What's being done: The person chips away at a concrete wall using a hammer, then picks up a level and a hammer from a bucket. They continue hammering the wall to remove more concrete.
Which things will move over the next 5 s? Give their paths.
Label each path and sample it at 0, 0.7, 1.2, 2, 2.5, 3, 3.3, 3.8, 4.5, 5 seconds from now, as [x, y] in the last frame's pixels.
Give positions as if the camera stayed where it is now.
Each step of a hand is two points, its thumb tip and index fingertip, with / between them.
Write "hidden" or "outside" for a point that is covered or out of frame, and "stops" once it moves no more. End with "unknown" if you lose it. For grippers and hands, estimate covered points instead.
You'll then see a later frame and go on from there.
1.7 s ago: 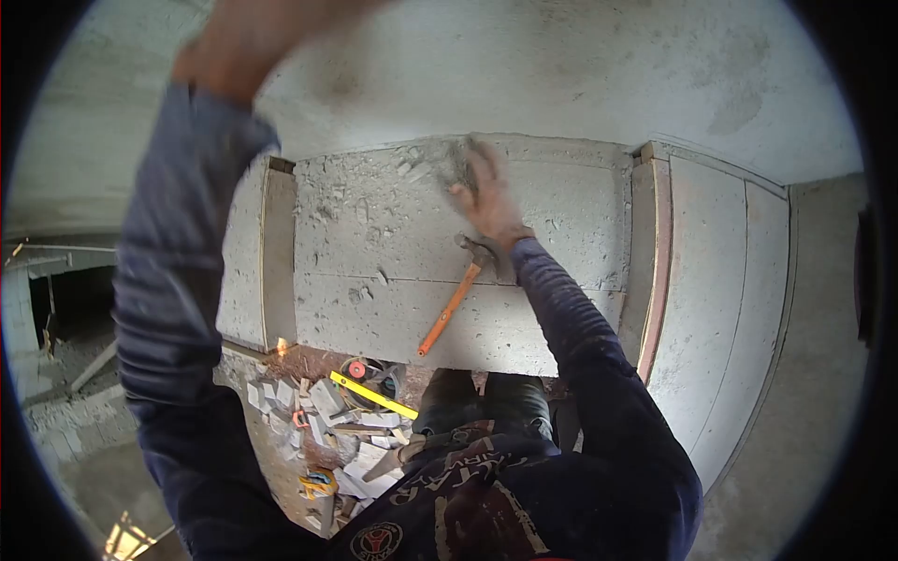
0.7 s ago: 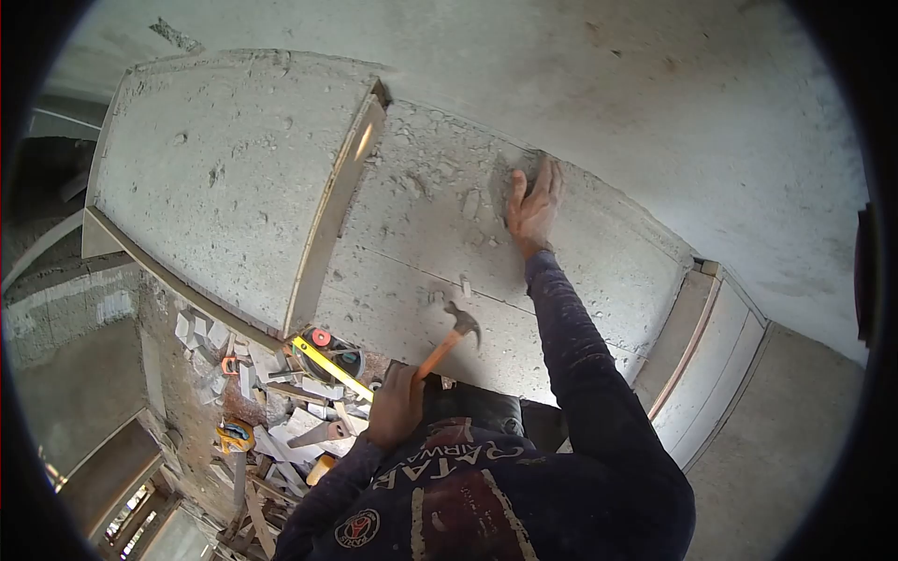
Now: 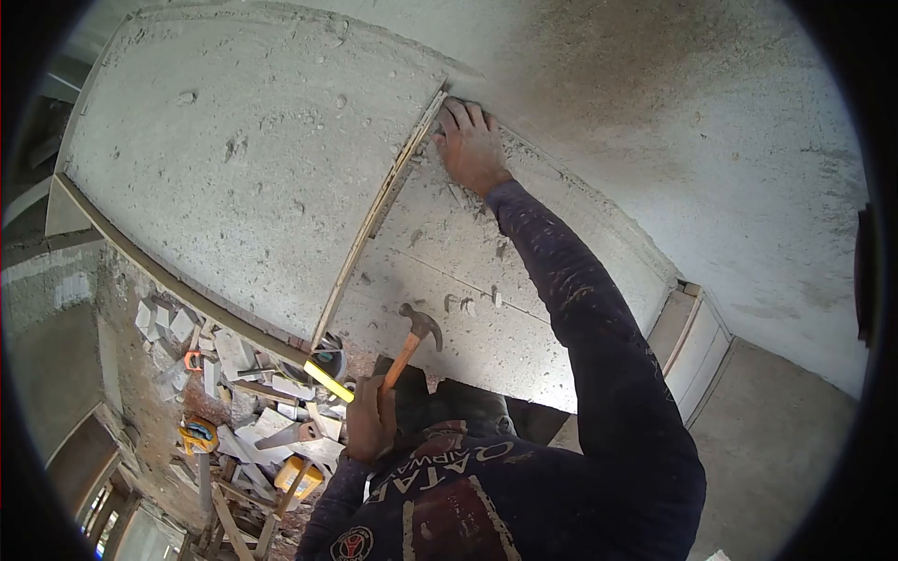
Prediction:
claw hammer with orange handle: [406, 353] [395, 419] [397, 470] [405, 490] [362, 495] [397, 505] [415, 504] [409, 503] [368, 491] [343, 472]
pile of concrete chips: [441, 157] [460, 165] [399, 205] [380, 285] [410, 308] [403, 319] stops
left hand: [392, 392]/[385, 381] [401, 446]/[394, 444] [412, 485]/[406, 483] [419, 501]/[416, 500] [370, 502]/[365, 500] [406, 516]/[403, 517] [423, 512]/[421, 513] [418, 511]/[414, 512] [375, 488]/[373, 486] [363, 477]/[354, 475]
right hand: [439, 136]/[443, 108] [492, 191]/[490, 146] [427, 258]/[404, 224] [397, 370]/[377, 365] [433, 403]/[419, 384] [455, 298]/[457, 257] [427, 377]/[410, 357] [532, 322]/[545, 294] [447, 417]/[445, 398] [464, 429]/[468, 405]

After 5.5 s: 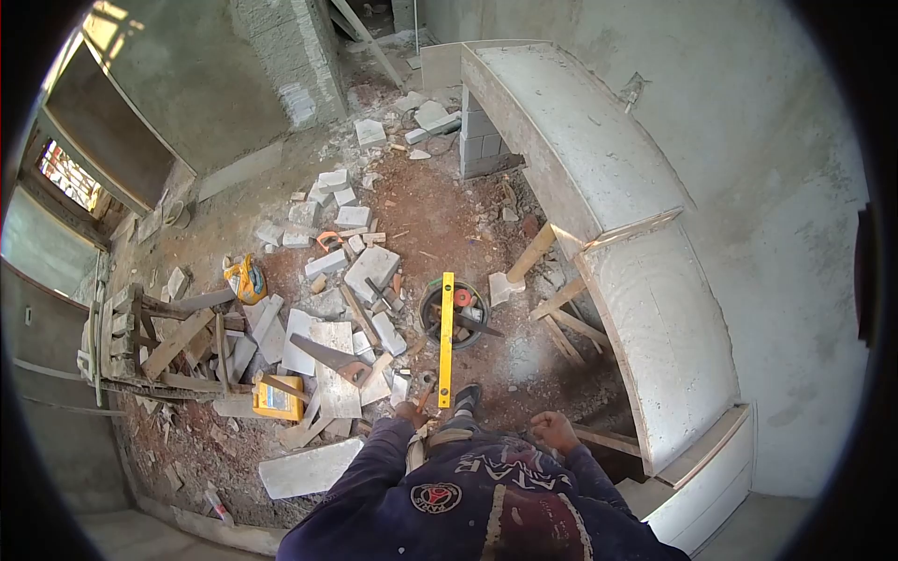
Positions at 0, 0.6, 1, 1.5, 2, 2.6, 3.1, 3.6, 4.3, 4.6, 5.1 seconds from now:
claw hammer with orange handle: [424, 397] [415, 413] [434, 424] [465, 400] [608, 401] [658, 397] [654, 398] [732, 423] [726, 452] [704, 330] [709, 337]
left hand: [426, 420]/[416, 417] [415, 434]/[407, 430] [424, 443]/[416, 436] [455, 418]/[451, 413] [585, 422]/[595, 394] [613, 386]/[624, 375] [747, 297]/[760, 297] [814, 308]/[831, 305] unknown
right hand: [531, 429]/[531, 420] [540, 445]/[540, 445] [542, 483]/[536, 479] [550, 457]/[554, 443] [579, 413]/[570, 410] [645, 406]/[644, 404] [643, 397]/[640, 394] [725, 417]/[720, 408] [727, 428]/[722, 420] [697, 324]/[692, 328] [701, 335]/[695, 334]

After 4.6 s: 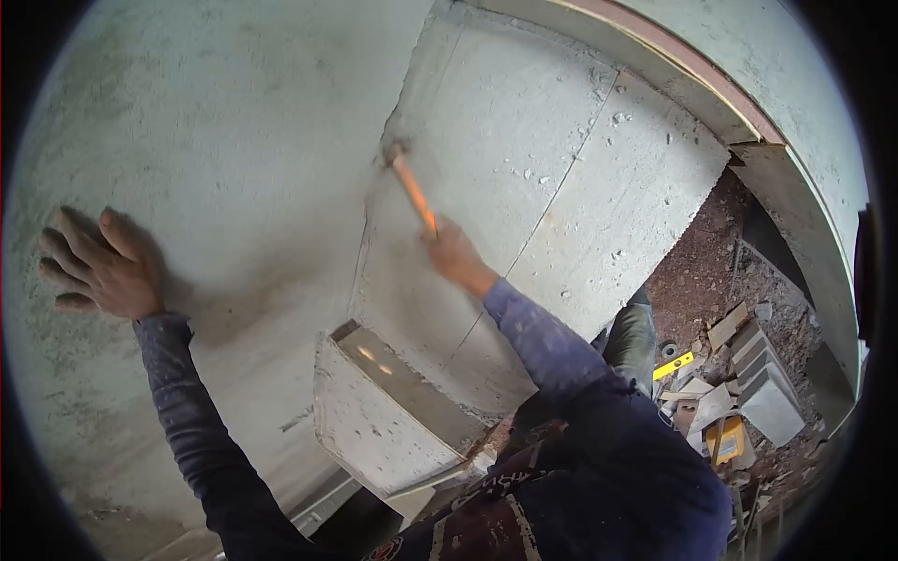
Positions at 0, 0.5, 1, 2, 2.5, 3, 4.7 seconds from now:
claw hammer with orange handle: [414, 191] [415, 186] [422, 185] [613, 138] [685, 126] [747, 107] [431, 138]
right hand: [421, 223]/[433, 216] [431, 221]/[438, 216] [438, 226]/[443, 223] [471, 161]/[467, 172] [524, 106]/[511, 117] [638, 87]/[599, 97] [432, 177]/[441, 188]

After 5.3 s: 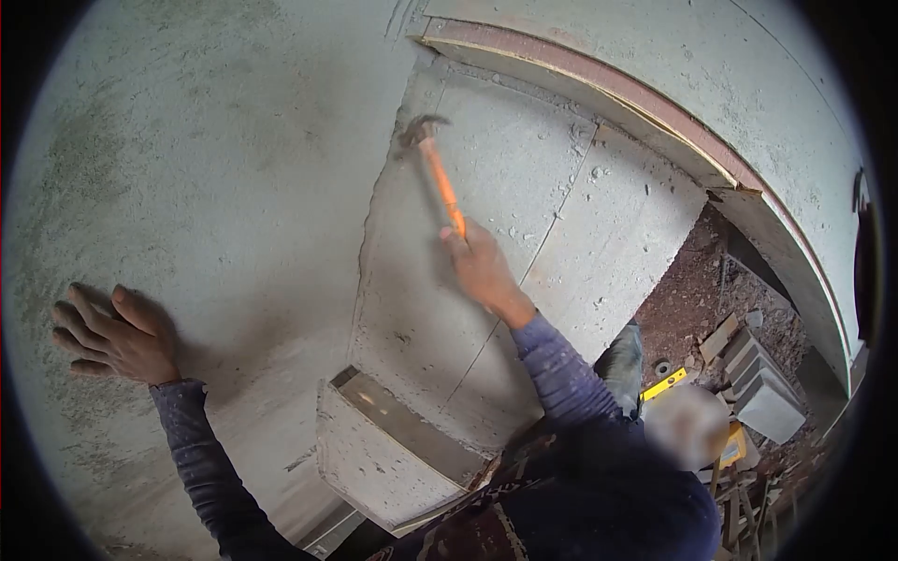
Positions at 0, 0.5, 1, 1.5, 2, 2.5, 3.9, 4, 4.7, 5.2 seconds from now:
claw hammer with orange handle: [442, 180] [451, 173] [441, 163] [436, 175] [435, 175] [454, 136] [440, 137] [502, 124] [497, 302] [467, 217]
right hand: [446, 229]/[459, 240] [458, 231]/[466, 239] [441, 210]/[448, 220] [441, 221]/[447, 235] [440, 224]/[450, 230] [450, 195]/[455, 211] [422, 183]/[426, 200] [451, 163]/[435, 181] [534, 339]/[548, 336] [519, 222]/[512, 202]

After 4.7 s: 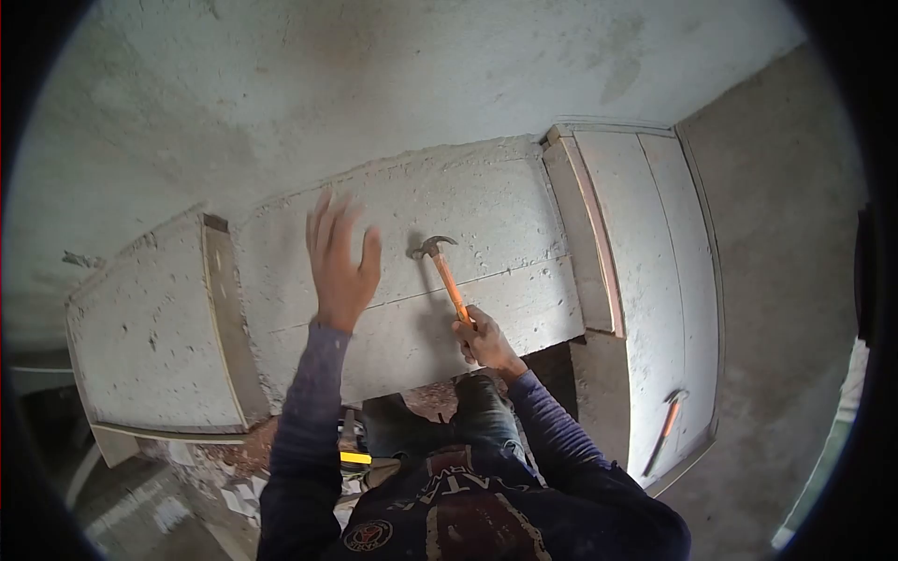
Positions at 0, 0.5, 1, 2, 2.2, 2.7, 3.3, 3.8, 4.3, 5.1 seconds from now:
claw hammer with orange handle: [449, 280] [495, 222] [442, 181] [490, 173] [535, 145] [534, 140] [459, 175] [473, 178] [461, 178] [549, 138]
left hand: [372, 231]/[362, 206] [369, 386]/[345, 377] stops
right hand: [455, 322]/[459, 329] [529, 251]/[534, 241] [460, 196]/[471, 185] [497, 200]/[502, 186] [568, 151]/[581, 145] [565, 143]/[576, 137] [495, 188]/[508, 177] [506, 186]/[514, 175] [500, 189]/[510, 181] [577, 137]/[580, 131]

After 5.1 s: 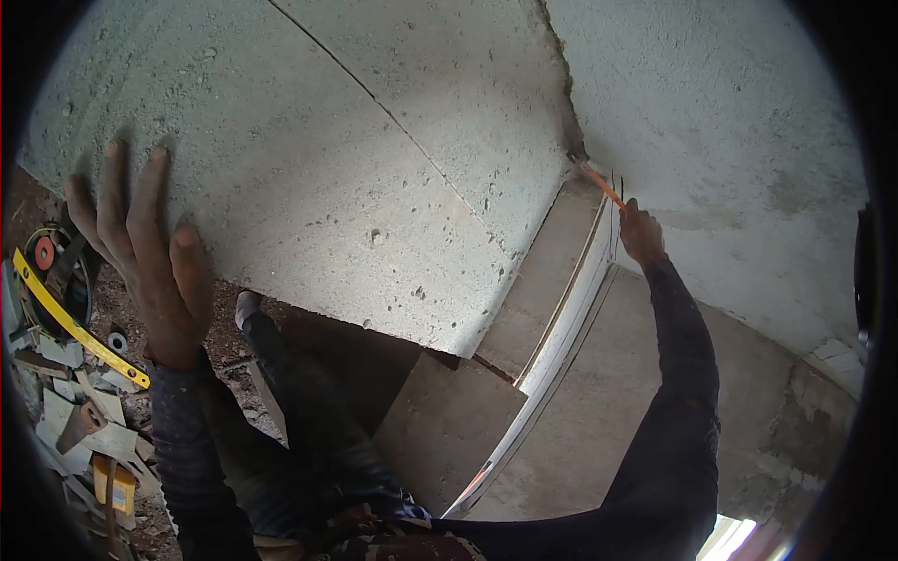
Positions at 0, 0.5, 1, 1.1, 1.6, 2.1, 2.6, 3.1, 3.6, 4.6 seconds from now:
claw hammer with orange handle: [600, 184] [588, 167] [585, 172] [572, 159] [563, 162] [549, 151] [546, 148] [519, 158] [495, 169] [619, 112]
right hand: [620, 210]/[629, 210] [614, 202]/[621, 199] [603, 206]/[615, 212] [591, 204]/[602, 211] [586, 207]/[595, 216] [576, 200]/[584, 210] [570, 199]/[581, 212] [560, 195]/[574, 211] [553, 200]/[568, 215] [608, 165]/[613, 181]

